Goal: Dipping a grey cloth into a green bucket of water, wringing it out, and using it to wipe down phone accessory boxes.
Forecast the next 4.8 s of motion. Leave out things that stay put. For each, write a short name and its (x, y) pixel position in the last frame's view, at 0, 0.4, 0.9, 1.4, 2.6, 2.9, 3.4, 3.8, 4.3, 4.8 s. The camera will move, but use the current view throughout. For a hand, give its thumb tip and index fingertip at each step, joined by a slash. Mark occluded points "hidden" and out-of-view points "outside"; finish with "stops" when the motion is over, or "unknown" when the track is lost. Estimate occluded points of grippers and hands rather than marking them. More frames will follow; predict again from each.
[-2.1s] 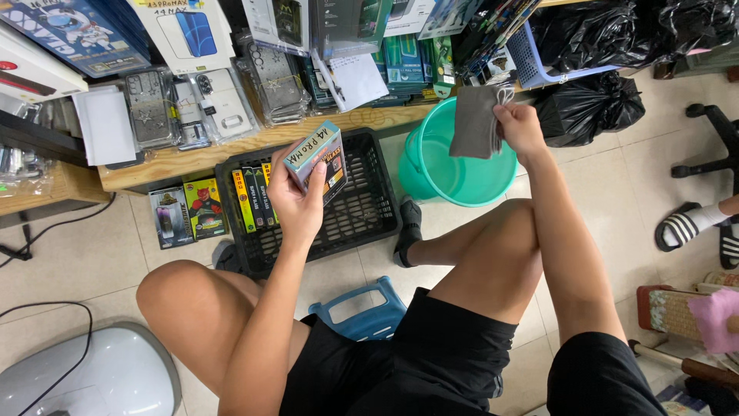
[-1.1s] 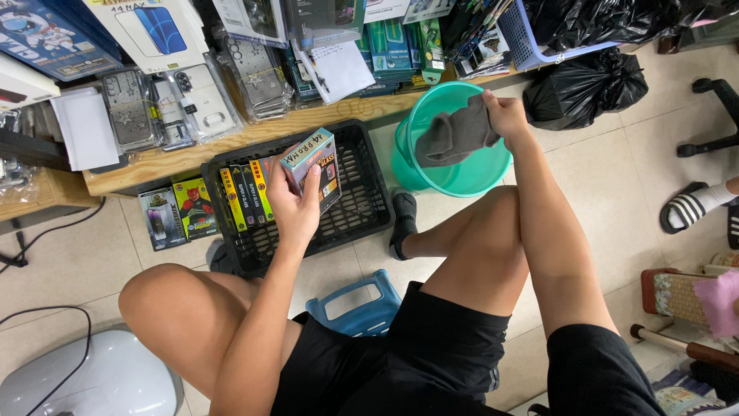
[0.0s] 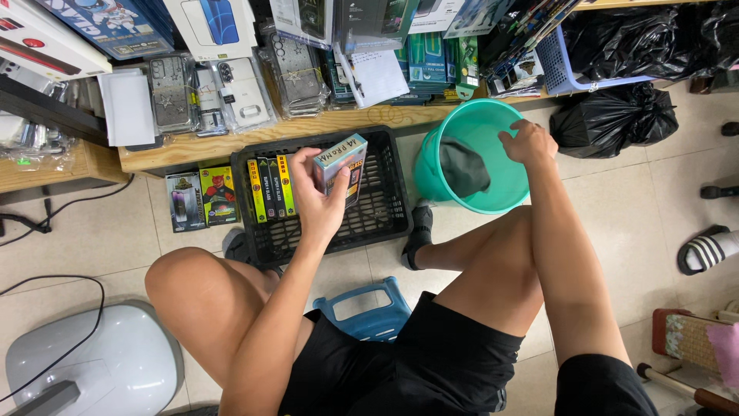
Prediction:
screen protector box labelled 14 Pro Max: (341, 166) (355, 185) (319, 173) (353, 178) (363, 170) (368, 167) (363, 165) (354, 165) stops
left hand: (345, 172)/(318, 156) (354, 181)/(332, 163) (353, 188)/(298, 141) (379, 200)/(348, 148) (376, 190)/(361, 144) (384, 192)/(366, 158) (382, 186)/(361, 153) (387, 186)/(341, 134) (377, 188)/(326, 133) (382, 188)/(328, 128)
right hand: (499, 134)/(509, 128) (374, 199)/(370, 166) (355, 190)/(342, 173) (359, 176)/(358, 158) (380, 162)/(377, 161) (387, 156)/(373, 156) (385, 158)/(382, 146) (375, 171)/(363, 159) (369, 192)/(359, 160) (372, 192)/(361, 159)

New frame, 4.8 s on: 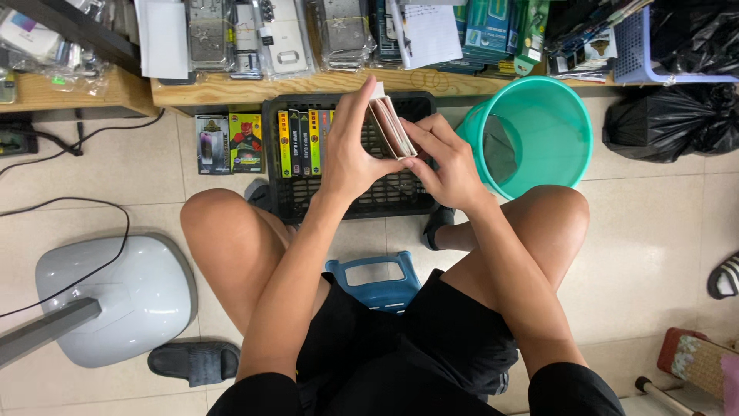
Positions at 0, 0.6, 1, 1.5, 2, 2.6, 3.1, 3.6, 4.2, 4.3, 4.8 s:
screen protector box labelled 14 Pro Max: (387, 126) (383, 126) (380, 128) (345, 105) (377, 114) (379, 119) (347, 98) (388, 147) (369, 175) (365, 180) (350, 188)
white sleeve with orange print: hidden hidden hidden hidden (383, 119) (404, 113) (468, 85) (504, 84) (476, 83) (476, 83) (447, 93)
white sleeve with orange print: hidden hidden (402, 128) (439, 99) (446, 70) (433, 100) (499, 30) (495, 38) (474, 30) (476, 33) (443, 40)
left hand: (418, 157)/(372, 81) (401, 162)/(371, 81) (397, 160)/(400, 111) (377, 127)/(349, 83) (391, 141)/(370, 94) (390, 146)/(387, 92) (371, 121)/(321, 72) (396, 182)/(382, 128) (372, 201)/(370, 161) (357, 204)/(368, 160) (357, 211)/(357, 164)
right hand: (408, 159)/(402, 121) (402, 157)/(395, 120) (398, 139)/(409, 134) (492, 106)/(488, 108) (469, 117)/(455, 107) (413, 122)/(419, 123) (541, 95)/(530, 96) (534, 92)/(509, 93) (543, 93)/(556, 77) (542, 94)/(559, 77) (512, 96)/(516, 79)

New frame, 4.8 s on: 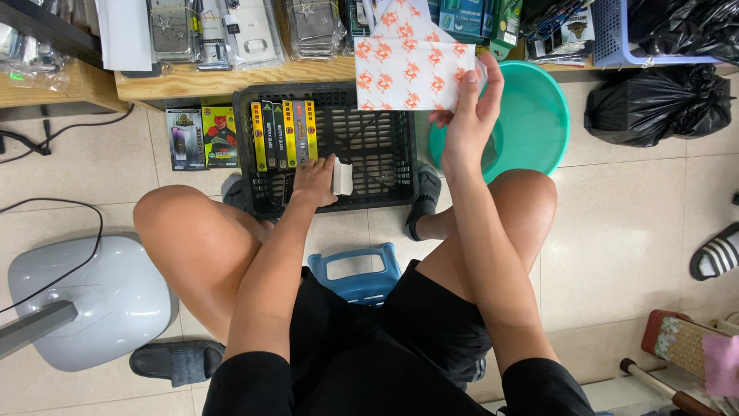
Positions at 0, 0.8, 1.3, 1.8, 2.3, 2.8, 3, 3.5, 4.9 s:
screen protector box labelled 14 Pro Max: (329, 180) (326, 188) (312, 188) (297, 188) stops
white sleeve with orange print: (412, 75) (380, 88) (368, 143) (333, 99) (388, 71) (410, 122) (408, 114) (404, 92) (393, 119)
white sleeve with orange print: (404, 20) (369, 41) (350, 123) (304, 98) (327, 88) (369, 114) (368, 122) (367, 122) (371, 95)
left hand: (336, 203)/(334, 155) (330, 199)/(321, 191) (332, 116)/(364, 120) (330, 135)/(329, 117) (342, 134)/(332, 113) (371, 150)/(370, 131) (369, 156)/(371, 135) (371, 157)/(378, 141) (367, 128)/(380, 115)
right hand: (476, 76)/(482, 58) (441, 74)/(444, 57) (405, 87)/(402, 55) (340, 139)/(348, 145) (383, 101)/(393, 86) (382, 120)/(401, 118) (393, 115)/(391, 124) (390, 99)/(382, 101) (394, 88)/(399, 101)

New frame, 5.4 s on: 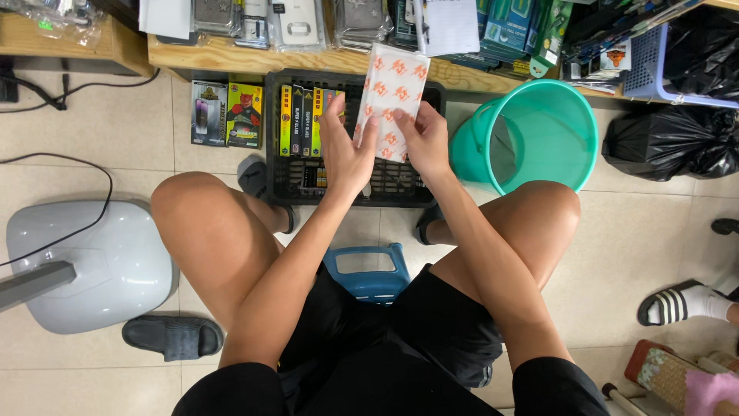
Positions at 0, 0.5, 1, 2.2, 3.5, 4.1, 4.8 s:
white sleeve with orange print: (393, 104) (321, 137) (318, 129) (417, 126) (427, 152) (408, 137) (401, 141)
white sleeve with orange print: (376, 98) (306, 138) (297, 120) stops
black-edged glass screen protector: hidden hidden hidden hidden (566, 102) (500, 120) (493, 121)
left hand: (374, 117)/(342, 96) (410, 158)/(407, 134) (400, 149)/(396, 128) (413, 146)/(417, 94) (445, 190)/(437, 114) (441, 155)/(396, 91) (411, 141)/(385, 94)
right hand: (397, 110)/(399, 115) (319, 134)/(323, 134) (322, 125)/(328, 124) (447, 137)/(446, 139) (610, 117)/(556, 49) (550, 111)/(462, 98) (544, 118)/(451, 106)

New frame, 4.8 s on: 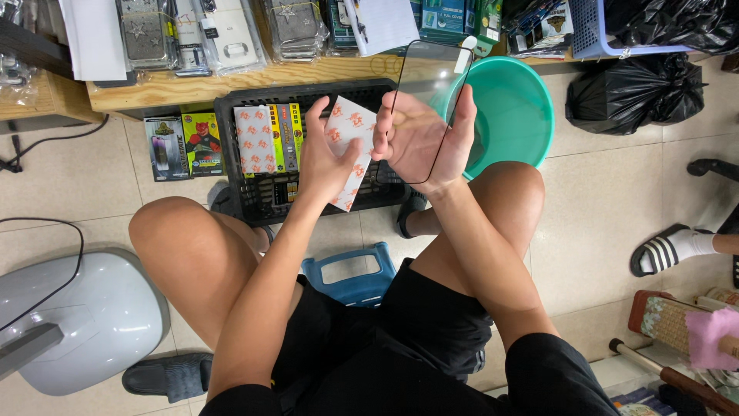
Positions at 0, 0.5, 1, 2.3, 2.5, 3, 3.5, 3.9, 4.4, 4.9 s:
white sleeve with orange print: (350, 144) (341, 132) (356, 122) (327, 127) (326, 127) (331, 137) (366, 151) (364, 148) (361, 151) (361, 154)
black-edged glass screen protector: (427, 111) (410, 98) (366, 118) (344, 126) (343, 126) (420, 58) (452, 68) (431, 76) (425, 84) (397, 97)
left hand: (359, 143)/(325, 101) (328, 117)/(331, 109) (349, 122)/(354, 107) (319, 113)/(327, 99) (317, 111)/(324, 98) (337, 120)/(340, 123) (376, 152)/(366, 152) (376, 146)/(368, 136) (372, 143)/(366, 134) (368, 141)/(369, 143)
right hand: (476, 100)/(384, 103) (448, 79)/(376, 78) (343, 131)/(382, 85) (355, 144)/(371, 97) (355, 143)/(371, 105) (420, 88)/(430, 89) (449, 83)/(464, 76) (436, 91)/(452, 79) (425, 95)/(444, 83) (428, 86)/(415, 58)

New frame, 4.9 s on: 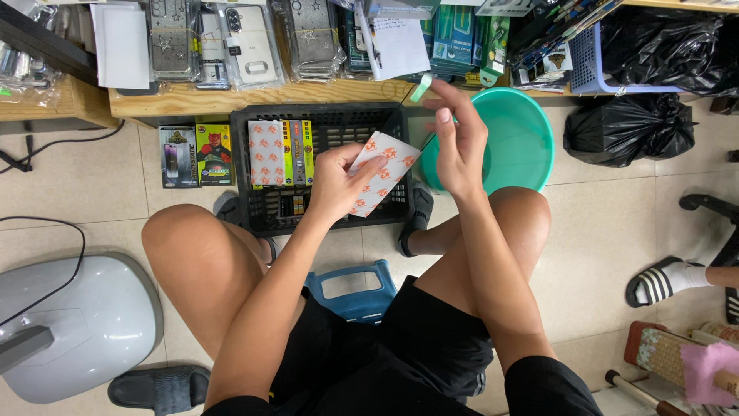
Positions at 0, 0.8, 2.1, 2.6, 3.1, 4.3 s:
white sleeve with orange print: (381, 171) (338, 146) (355, 147) (334, 148) (334, 148) hidden
white sleeve with orange print: (267, 153) (267, 153) (267, 153) (267, 153) (261, 155) (360, 129)
left hand: (384, 161)/(384, 162) (337, 136)/(321, 107) (388, 192)/(392, 188) (386, 189)/(390, 184) (373, 184)/(376, 177) (377, 146)/(335, 99)
right hand: (446, 112)/(433, 87) (366, 164)/(368, 148) (369, 163)/(375, 165) (277, 163)/(284, 157) (253, 171)/(264, 173) (417, 127)/(405, 128)

